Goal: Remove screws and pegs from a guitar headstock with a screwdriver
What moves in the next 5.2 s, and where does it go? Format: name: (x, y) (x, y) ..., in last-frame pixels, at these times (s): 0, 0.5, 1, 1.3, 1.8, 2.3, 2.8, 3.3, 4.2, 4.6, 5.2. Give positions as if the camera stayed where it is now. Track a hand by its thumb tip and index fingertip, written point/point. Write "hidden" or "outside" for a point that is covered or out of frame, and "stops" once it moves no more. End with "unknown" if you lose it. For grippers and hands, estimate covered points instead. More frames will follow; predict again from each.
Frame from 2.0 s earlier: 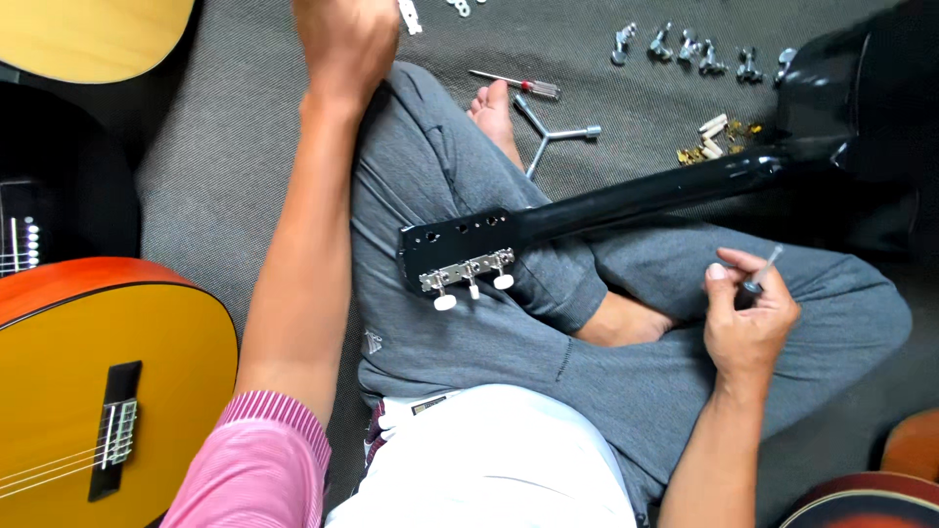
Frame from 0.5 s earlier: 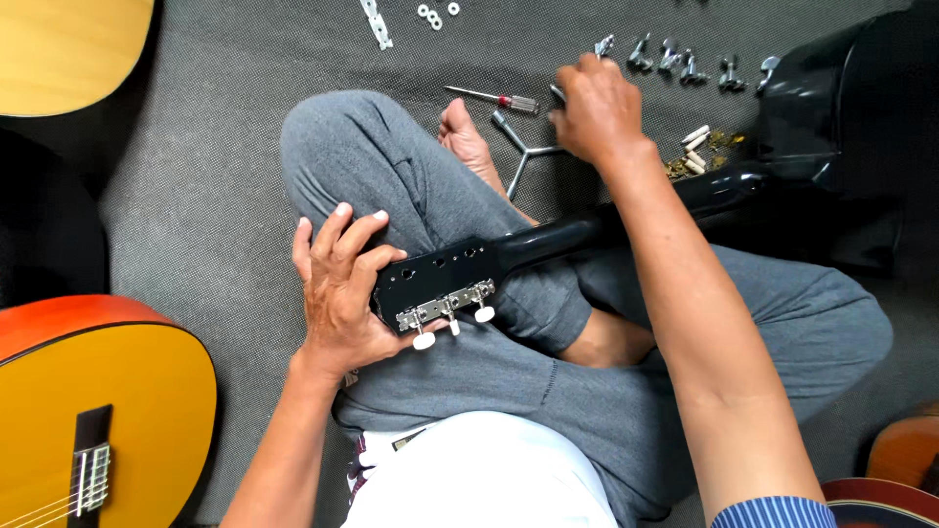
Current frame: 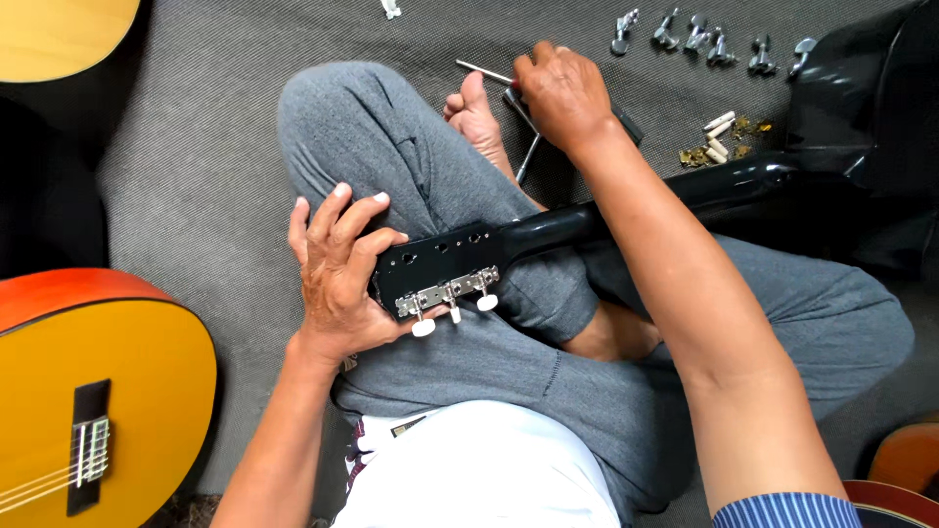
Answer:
red-handled screwdriver: (505, 78) (565, 104) (546, 312) (534, 313) (530, 309) (524, 304) (512, 308) (511, 292) (492, 314) (501, 303) (507, 294)
black guitar: (785, 170) (761, 174) (781, 175) (785, 171) (790, 168) (788, 168) (791, 171) (785, 173) (790, 166) (792, 170) (783, 172)
left hand: (449, 312)/(400, 240) (447, 313)/(400, 238) (474, 364)/(432, 272) (489, 317)/(455, 279) (485, 309)/(454, 281) (485, 309)/(456, 280) (480, 312)/(443, 274) (479, 306)/(429, 266) (509, 294)/(518, 286) (506, 296)/(513, 282) (478, 309)/(443, 262)
right hand: (523, 80)/(529, 77) (597, 92)/(583, 99) (565, 299)/(581, 306) (553, 299)/(590, 318) (557, 297)/(590, 316) (553, 294)/(590, 314) (545, 294)/(574, 323) (582, 330)/(571, 301) (521, 295)/(529, 295) (540, 301)/(547, 339) (568, 311)/(546, 283)

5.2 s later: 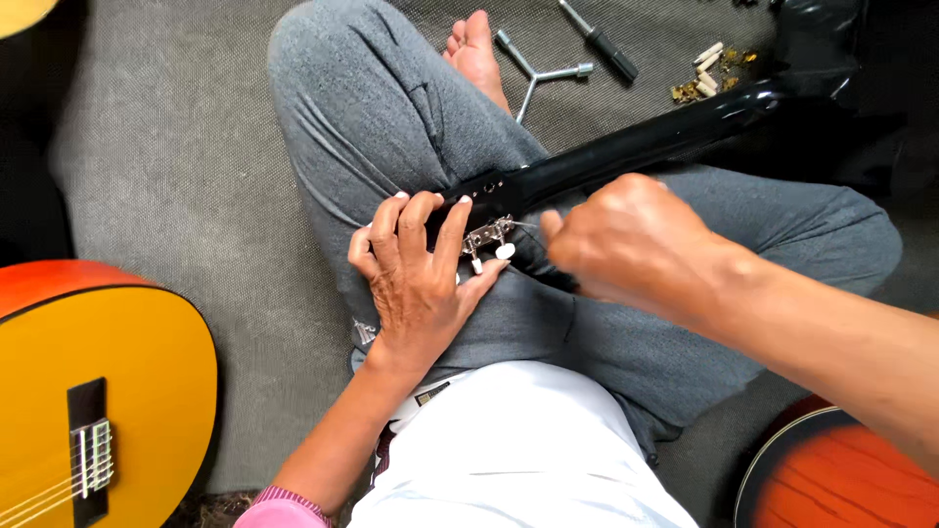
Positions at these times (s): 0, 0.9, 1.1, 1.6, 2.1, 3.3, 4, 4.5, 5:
black guitar: (770, 98) (760, 94) (756, 90) (760, 86) (787, 100) (784, 93) (779, 92) (784, 91) (793, 98)
left hand: (500, 255)/(464, 207) (512, 249)/(487, 193) (507, 237)/(486, 196) (504, 235)/(487, 200) (522, 219)/(524, 219) (517, 218)/(517, 222) stops
right hand: (587, 249)/(561, 224) (551, 232)/(550, 256) (550, 234)/(538, 245) (583, 246)/(540, 225) (539, 209)/(549, 200) (584, 250)/(562, 233) (554, 238)/(571, 267) (583, 248)/(582, 248) (556, 216)/(602, 242)

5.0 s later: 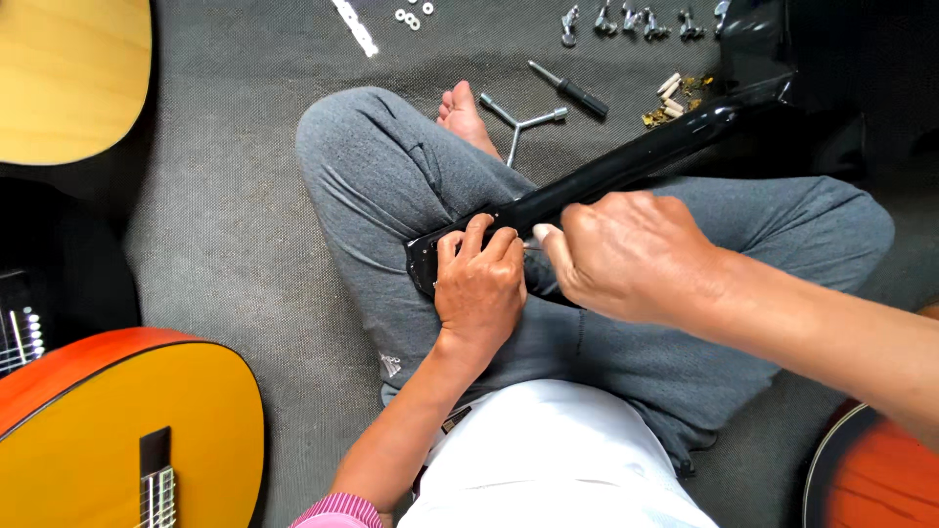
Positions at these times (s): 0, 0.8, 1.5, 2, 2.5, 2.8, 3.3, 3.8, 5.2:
red-handled screwdriver: (534, 245) (544, 251) (551, 250) (537, 248) (541, 252) (542, 248) (544, 242) (552, 242) (553, 242)
black guitar: (731, 110) (733, 107) (745, 111) (744, 108) (742, 112) (745, 113) (755, 121) stops
left hand: (514, 251)/(517, 252) (519, 241)/(518, 248) (519, 245)/(520, 248) (519, 247)/(520, 248) (533, 257)/(517, 225) (528, 253)/(531, 242) (524, 243)/(513, 255) (530, 244)/(517, 257) (526, 243)/(505, 258)
right hand: (541, 236)/(590, 255) (550, 258)/(582, 264) (569, 265)/(577, 262) (547, 251)/(582, 270) (557, 243)/(568, 250) (549, 253)/(556, 256) (555, 227)/(578, 232) (572, 227)/(586, 247) (558, 231)/(585, 252)

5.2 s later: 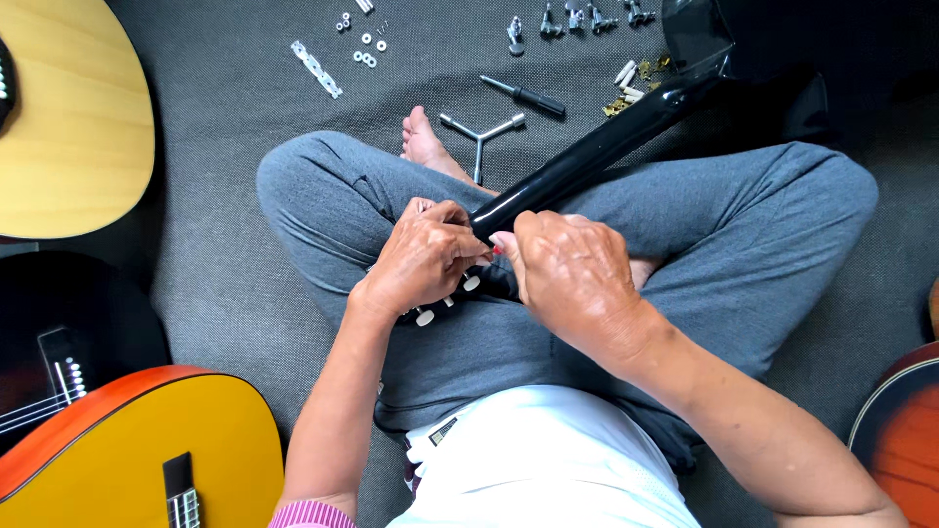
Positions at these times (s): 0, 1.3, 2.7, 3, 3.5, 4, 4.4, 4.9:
black guitar: (681, 95) (688, 91) (691, 96) (684, 94) (673, 101) (675, 108) stops
left hand: (482, 252)/(463, 269) (482, 258)/(465, 271) (494, 257)/(483, 272) (497, 256)/(477, 271) (498, 258)/(494, 266) (497, 255)/(493, 260) stops
right hand: (497, 238)/(533, 255) (512, 262)/(518, 265) (520, 259)/(515, 269) (501, 252)/(545, 262) (521, 253)/(533, 259) (524, 254)/(510, 245) (511, 234)/(534, 234) (490, 245)/(525, 231)

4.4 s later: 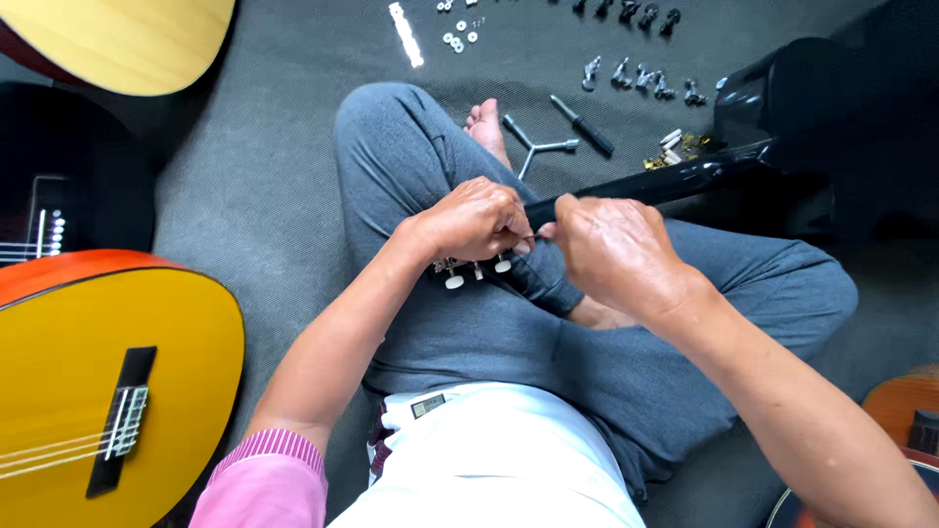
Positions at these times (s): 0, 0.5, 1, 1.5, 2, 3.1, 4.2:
red-handled screwdriver: (544, 235) (557, 224) (543, 226) (540, 229) (557, 222) (539, 234) (587, 228)
right hand: (560, 225)/(578, 233) (544, 226)/(575, 225) (556, 227)/(550, 221) (553, 222)/(570, 228) (541, 223)/(568, 220) (557, 236)/(555, 231) (598, 233)/(591, 223)

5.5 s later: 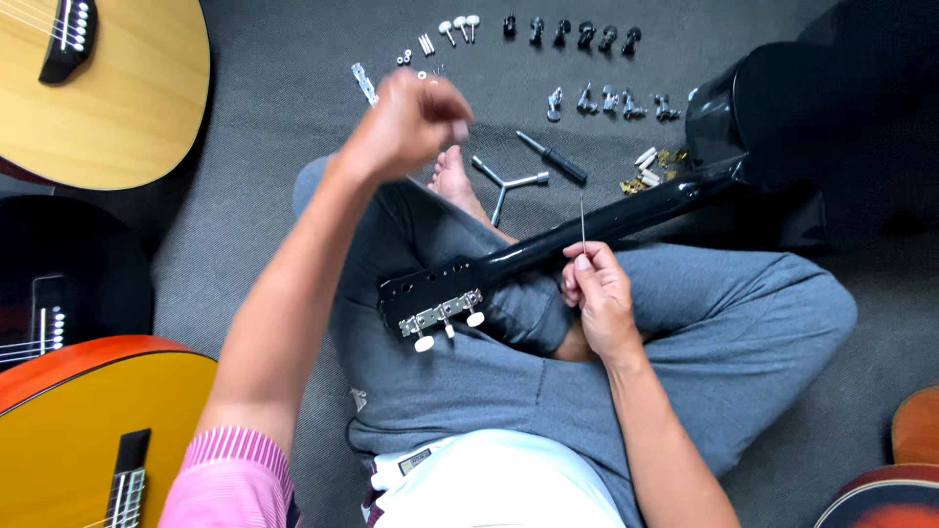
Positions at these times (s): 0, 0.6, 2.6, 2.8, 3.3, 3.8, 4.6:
red-handled screwdriver: (584, 249) (578, 251) (577, 253) (568, 260) (505, 309) (481, 305) (474, 301)
left hand: (454, 126)/(469, 123) (461, 60)/(461, 46) unknown
right hand: (577, 258)/(567, 254) (576, 265)/(565, 263) (581, 263)/(565, 257) (574, 274)/(556, 257) (518, 307)/(518, 316) (498, 296)/(511, 315) (491, 291)/(502, 316)

